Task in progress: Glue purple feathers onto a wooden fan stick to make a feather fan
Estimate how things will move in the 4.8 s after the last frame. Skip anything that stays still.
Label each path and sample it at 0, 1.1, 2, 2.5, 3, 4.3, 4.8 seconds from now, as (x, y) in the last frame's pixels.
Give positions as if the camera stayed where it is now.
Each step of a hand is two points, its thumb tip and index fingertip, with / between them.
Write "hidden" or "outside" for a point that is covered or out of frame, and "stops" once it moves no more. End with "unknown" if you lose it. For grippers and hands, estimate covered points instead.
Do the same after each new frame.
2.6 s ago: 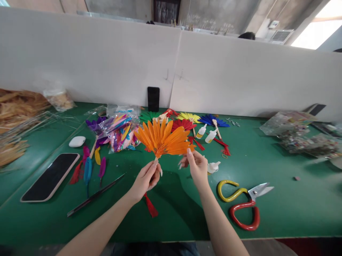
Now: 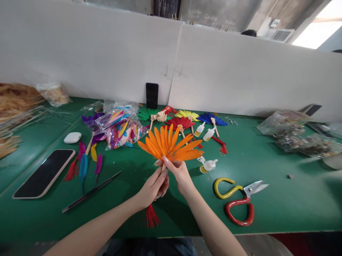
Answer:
orange feather fan with wooden handle and red tassel: (167, 153) (168, 154) (161, 155) (162, 154) (162, 155) (159, 159) (160, 159)
left hand: (168, 172)/(169, 177) (159, 164)/(160, 173) (158, 155)/(162, 160) (157, 155)/(160, 160) (157, 155)/(160, 159) (168, 145)/(168, 139) (179, 144)/(175, 142)
right hand: (164, 158)/(160, 163) (164, 158)/(162, 159) (158, 157)/(156, 165) (158, 157)/(155, 164) (159, 158)/(156, 164) (155, 161)/(153, 169) (156, 161)/(153, 170)

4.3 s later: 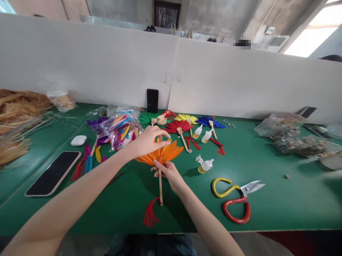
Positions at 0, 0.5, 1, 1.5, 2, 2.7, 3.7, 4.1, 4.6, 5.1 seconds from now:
orange feather: hidden (167, 149) (166, 151) (169, 144) (139, 127) hidden hidden (131, 147) (137, 155) (153, 160)
left hand: (167, 145)/(167, 140) (178, 145)/(174, 143) (179, 146)/(175, 145) (177, 133)/(173, 135) (143, 113)/(141, 117) (161, 186)/(161, 171) (153, 174)/(153, 172) (139, 134)/(145, 135) (145, 139)/(150, 142) (161, 142)/(165, 147)
right hand: (156, 160)/(154, 169) (156, 161)/(154, 169) (156, 161)/(155, 170) (158, 159)/(155, 168) (158, 165)/(154, 166) (160, 161)/(158, 162) (177, 167)/(177, 169) (176, 148)/(173, 148) (171, 152)/(168, 154) (155, 167)/(153, 172)

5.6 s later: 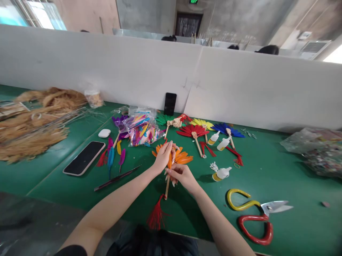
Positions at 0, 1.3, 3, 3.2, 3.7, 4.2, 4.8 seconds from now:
orange feather: (170, 159) (172, 154) (166, 138) (169, 130) (184, 148) (185, 151) (174, 146)
left hand: (173, 142)/(177, 148) (172, 146)/(176, 150) (169, 139)/(172, 137) (170, 132)/(173, 134) (189, 140)/(187, 143) (192, 147)/(193, 151) (179, 139)/(173, 143)
right hand: (167, 169)/(167, 175) (179, 158)/(175, 160) (177, 161)/(175, 163) (184, 156)/(181, 156) (181, 156)/(180, 155) (180, 157)/(180, 162) (178, 160)/(182, 150)

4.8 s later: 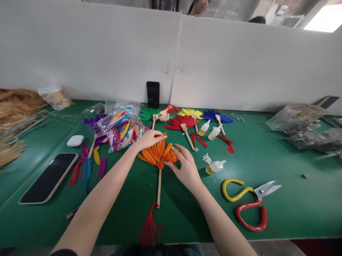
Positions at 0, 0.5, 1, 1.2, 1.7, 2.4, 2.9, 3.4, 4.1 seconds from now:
left hand: (167, 137)/(161, 143) (169, 138)/(163, 145) (170, 142)/(166, 142) (169, 143)/(166, 141) (168, 140)/(168, 141) (161, 128)/(163, 124) (152, 158)/(160, 156) (152, 166)/(161, 162) (153, 165)/(161, 162)
right hand: (168, 162)/(172, 149) (156, 180)/(167, 151) (156, 182)/(164, 153) (156, 182)/(162, 155) unknown

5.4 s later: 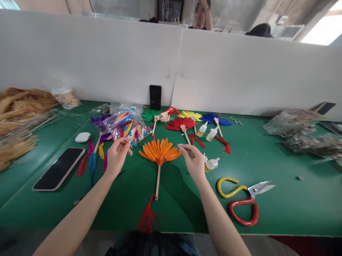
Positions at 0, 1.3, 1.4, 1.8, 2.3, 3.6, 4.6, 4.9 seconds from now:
clear plastic bag of multicolored feathers: (126, 126) (127, 130) (128, 131) (125, 131) (128, 129) (134, 130) stops
left hand: (131, 143)/(131, 140) (124, 131)/(114, 120) (126, 132)/(121, 123) (112, 126)/(117, 119) (109, 130)/(112, 120) (118, 122)/(115, 119) (115, 123)/(108, 118) (156, 171)/(164, 170)
right hand: (183, 148)/(180, 148) (180, 170)/(182, 175) (184, 170)/(183, 178) (182, 169)/(181, 179) (171, 171)/(166, 165) (175, 161)/(169, 164) (179, 161)/(167, 162) (194, 158)/(163, 164)

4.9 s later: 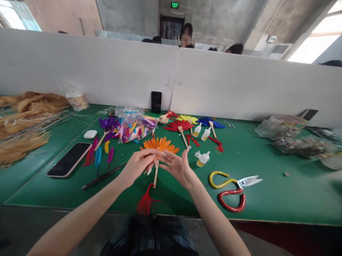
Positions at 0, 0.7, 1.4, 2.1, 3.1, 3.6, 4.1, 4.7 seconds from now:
orange feather: hidden hidden hidden (170, 146) (172, 147) (182, 151) (181, 166) (195, 188)
left hand: (155, 156)/(162, 156) (174, 169)/(181, 156) (168, 155)/(170, 155) (170, 153)/(170, 153) (167, 154)/(171, 154) (161, 159)/(167, 161) (171, 168)/(164, 174) (175, 183)/(169, 181)
right hand: (186, 146)/(161, 152) (197, 155)/(162, 146) (180, 144)/(161, 143) (174, 144)/(172, 143) (177, 144)/(175, 146) (177, 148)/(175, 154) (172, 164)/(170, 169) (183, 193)/(190, 199)

